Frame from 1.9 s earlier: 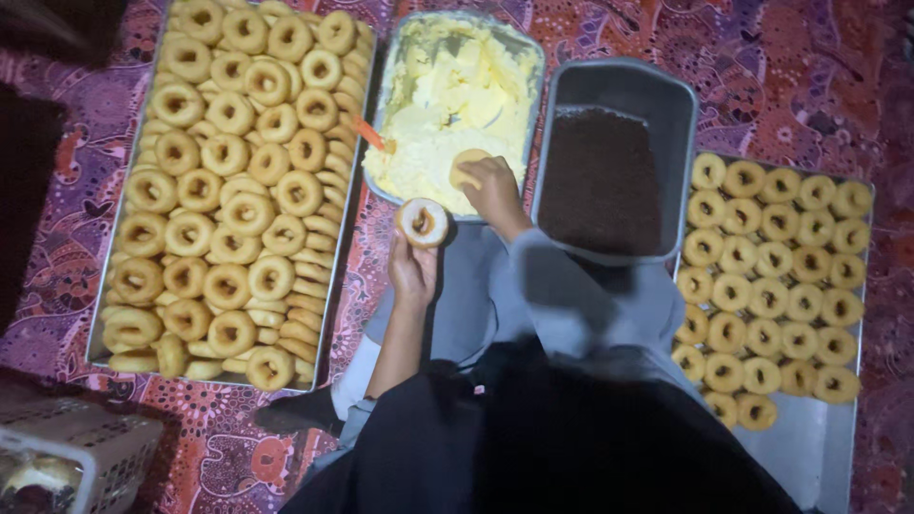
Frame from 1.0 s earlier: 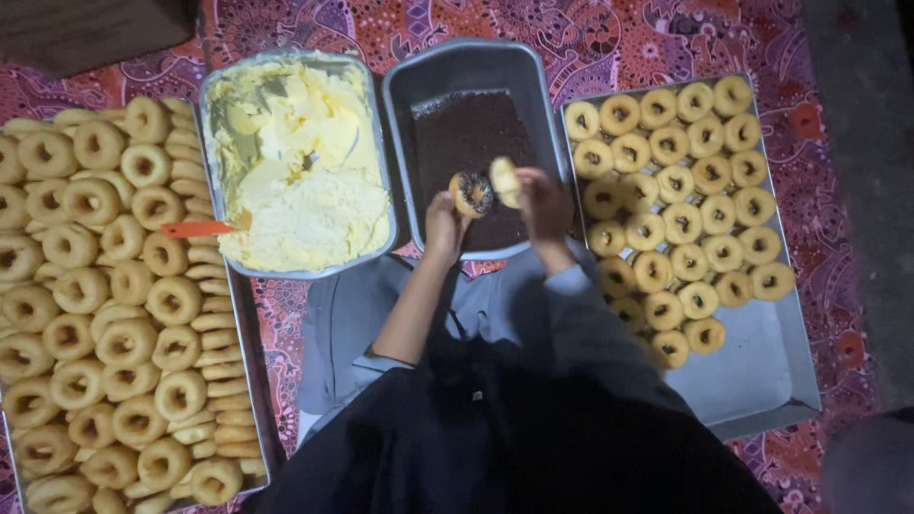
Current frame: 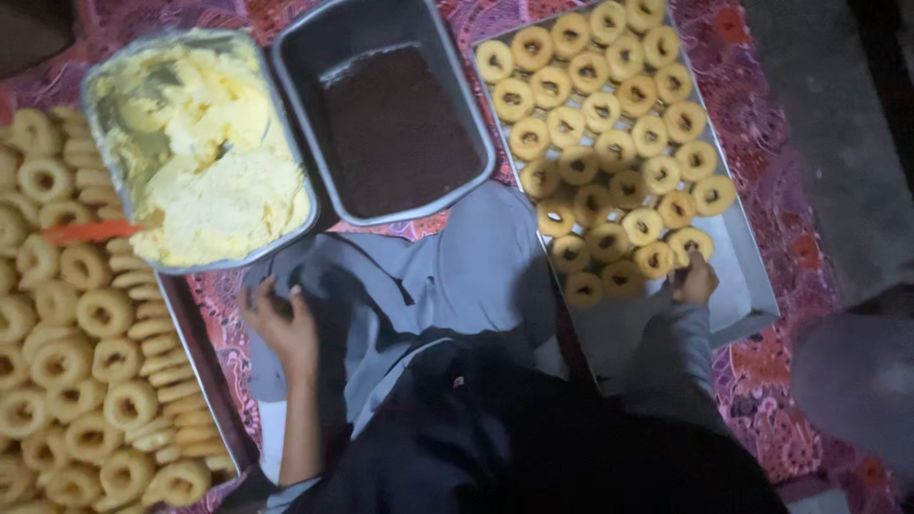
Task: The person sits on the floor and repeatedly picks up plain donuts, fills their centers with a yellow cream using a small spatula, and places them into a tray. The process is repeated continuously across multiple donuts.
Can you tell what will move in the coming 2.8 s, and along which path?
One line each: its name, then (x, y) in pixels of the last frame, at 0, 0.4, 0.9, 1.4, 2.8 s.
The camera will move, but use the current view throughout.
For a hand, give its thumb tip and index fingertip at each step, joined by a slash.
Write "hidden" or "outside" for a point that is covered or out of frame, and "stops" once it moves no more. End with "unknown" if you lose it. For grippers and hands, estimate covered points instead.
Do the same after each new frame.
golden ring donut: (691, 244) (664, 265) (621, 298) stops
golden ring donut: (181, 483) (160, 488) (131, 496) (259, 364) (229, 300)
golden ring donut: hidden hidden hidden (225, 365) (124, 301)
left hand: (296, 290)/(273, 280) (166, 476)/outside (120, 502)/outside (250, 368)/(234, 351) (194, 317)/(206, 287)
right hand: (695, 241)/(688, 248) (671, 215)/(688, 224) (548, 185)/(563, 170) (286, 307)/(273, 300) (216, 280)/(195, 271)

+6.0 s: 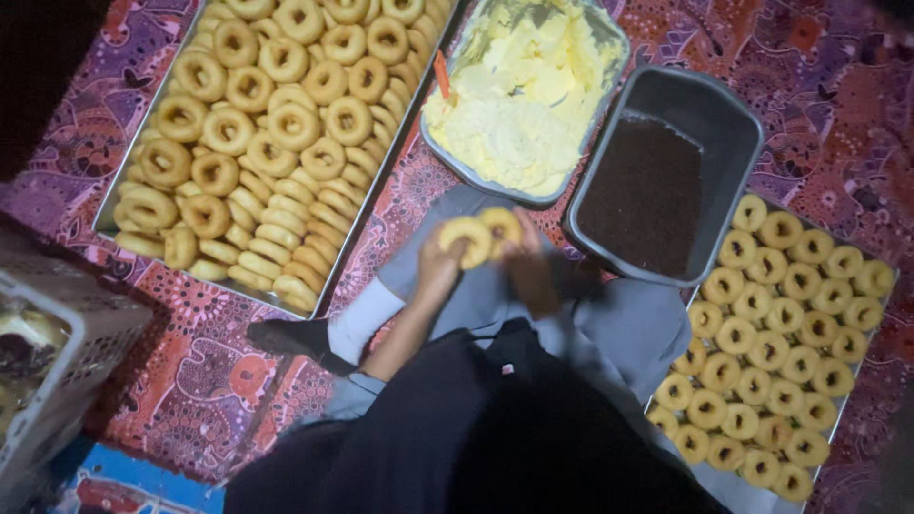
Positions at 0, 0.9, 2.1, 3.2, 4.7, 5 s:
golden ring donut: (464, 240) (454, 196) (651, 204) (746, 446) hidden hidden
golden ring donut: (498, 228) (519, 143) (671, 222) (738, 463) hidden hidden
golden ring donut: (293, 126) (293, 126) (293, 126) (293, 126) (256, 65) (284, 84)
golden ring donut: (324, 158) (324, 158) (324, 158) (324, 158) hidden (309, 97)
left hand: (459, 240)/(455, 227) (427, 193)/(447, 180) (630, 219)/(627, 208) (542, 209)/(548, 208) (295, 91)/(256, 61) (333, 109)/(296, 92)
right hand: (521, 239)/(519, 217) (501, 171)/(493, 159) (663, 224)/(666, 220) (726, 456)/(740, 461) (624, 310)/(640, 300) (572, 291)/(578, 275)

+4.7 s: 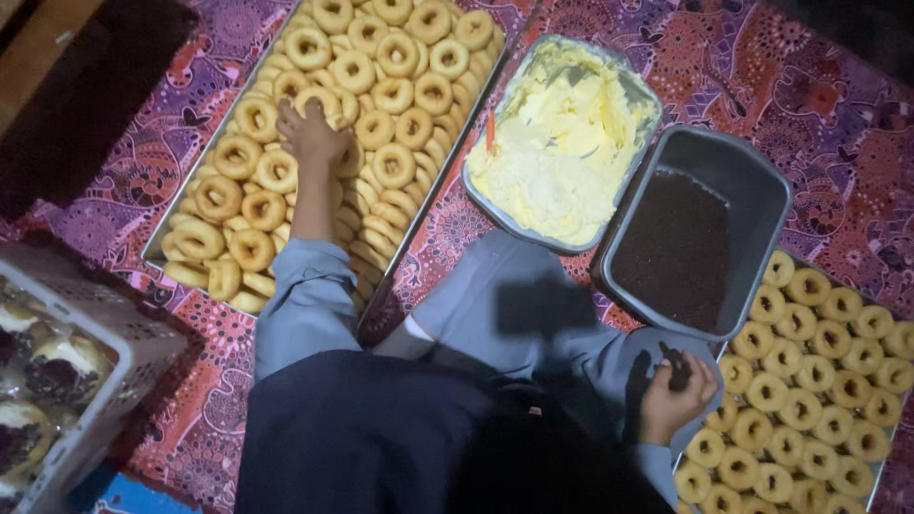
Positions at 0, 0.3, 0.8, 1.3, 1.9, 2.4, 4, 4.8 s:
golden ring donut: (317, 109) (346, 128) (473, 253) (479, 246) (491, 235) (491, 240) (761, 508) hidden
golden ring donut: hidden (369, 142) (499, 263) (503, 220) (554, 187) (502, 232) outside hidden
left hand: (351, 132)/(316, 104) (389, 153)/(354, 135) (446, 249)/(480, 234) (453, 232)/(474, 225) (460, 233)/(484, 220) (476, 236)/(495, 223) (581, 241)/(584, 232) (351, 252)/(348, 241)
right hand: (667, 364)/(685, 355) (616, 342)/(622, 327) (494, 289)/(504, 269) (516, 227)/(507, 216) (533, 207)/(534, 198) (526, 241)/(525, 223) outside/(780, 513) outside/(692, 511)

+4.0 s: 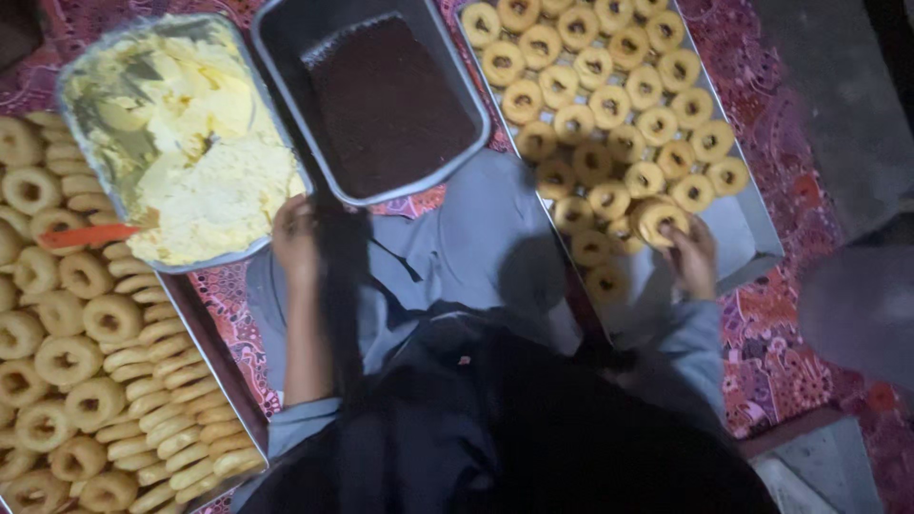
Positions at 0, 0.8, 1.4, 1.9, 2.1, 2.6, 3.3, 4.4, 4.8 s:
golden ring donut: hidden hidden outside outside (157, 422) (234, 365) (192, 319) stops
golden ring donut: outside outside outside (158, 426) (202, 375) (280, 307) (240, 206) (190, 313) (192, 309)
left hand: (308, 206)/(306, 193) (175, 408)/(163, 405) outside outside (187, 377)/(159, 395) (248, 333)/(246, 308) (200, 304)/(226, 280) (204, 314)/(214, 286) (202, 314)/(211, 284)
right hand: (661, 227)/(666, 212) (625, 297)/(612, 277) (498, 212)/(502, 197) (357, 268)/(347, 258) (295, 331)/(277, 309) (300, 310)/(280, 284) (271, 220)/(252, 198) (220, 287)/(198, 286) (223, 285)/(201, 281)

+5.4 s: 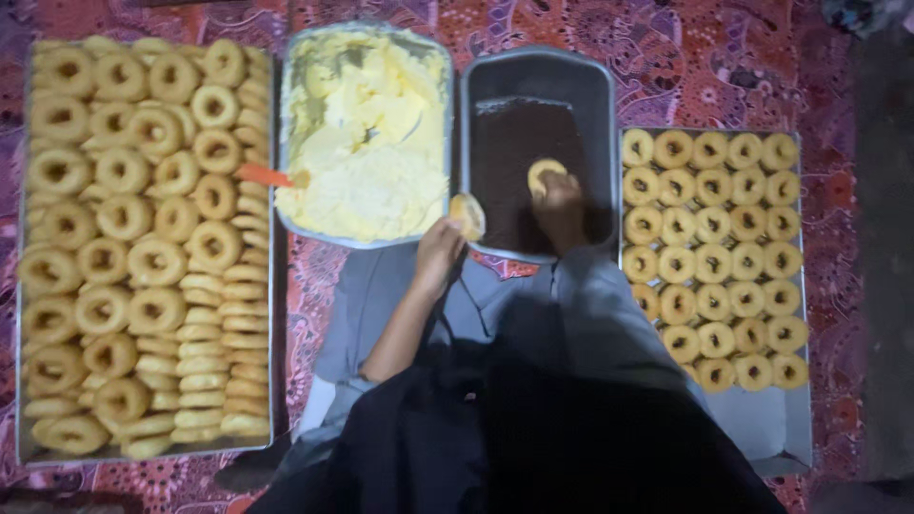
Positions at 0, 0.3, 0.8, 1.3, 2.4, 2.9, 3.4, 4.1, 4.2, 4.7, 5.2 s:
golden ring donut: (467, 217) (527, 198) (537, 207) (742, 415) hidden hidden hidden hidden hidden hidden hidden
golden ring donut: (547, 178) (564, 179) (547, 196) (750, 412) hidden hidden hidden hidden hidden hidden hidden
golden ring donut: (156, 263) (156, 263) (156, 263) (156, 263) (156, 263) (132, 303) (358, 294) (294, 289) (288, 284) (310, 266) (308, 273)
golden ring donut: (213, 246) (213, 246) (213, 246) (213, 246) (213, 246) (311, 253) (414, 261) (354, 207) (347, 188) (330, 225) (306, 264)
left hand: (458, 222)/(465, 222) (522, 207)/(520, 199) (519, 203)/(533, 196) (438, 247)/(441, 233) (211, 261)/(206, 274) (139, 305)/(98, 330) (350, 298)/(337, 284) (253, 283)/(293, 253) (247, 287)/(286, 251) (273, 268)/(297, 247) (280, 270)/(300, 247)
right hand: (533, 183)/(535, 176) (570, 189)/(569, 176) (566, 203)/(586, 180) (748, 416)/(748, 406) (580, 319)/(599, 301) (524, 293)/(538, 273) (401, 274)/(400, 259) (348, 214)/(335, 192) (349, 215)/(335, 192) (332, 249)/(317, 226) (326, 262)/(310, 244)

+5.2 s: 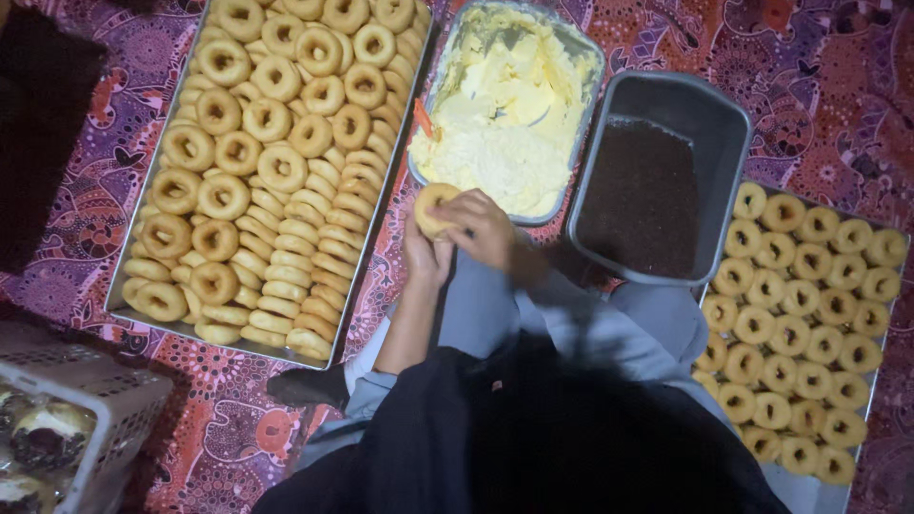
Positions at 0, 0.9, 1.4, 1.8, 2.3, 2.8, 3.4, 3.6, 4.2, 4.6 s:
golden ring donut: (433, 218) (535, 218) (638, 209) (655, 212) (814, 475) hidden hidden hidden hidden hidden
golden ring donut: (438, 208) (609, 186) (738, 209) (706, 204) (889, 493) (860, 506) (860, 506) (860, 506) (860, 506) hidden
left hand: (409, 207)/(433, 192) (516, 209)/(533, 203) (633, 212)/(635, 215) (638, 204)/(656, 204) (726, 512)/outside outside outside outside (550, 316)/(555, 289) (329, 302)/(306, 295)
right hand: (463, 212)/(457, 190) (589, 211)/(598, 195) (723, 220)/(717, 204) (699, 218)/(721, 200) (829, 473)/(828, 468) (818, 500)/outside outside outside (754, 416)/(775, 425) (669, 316)/(696, 305)

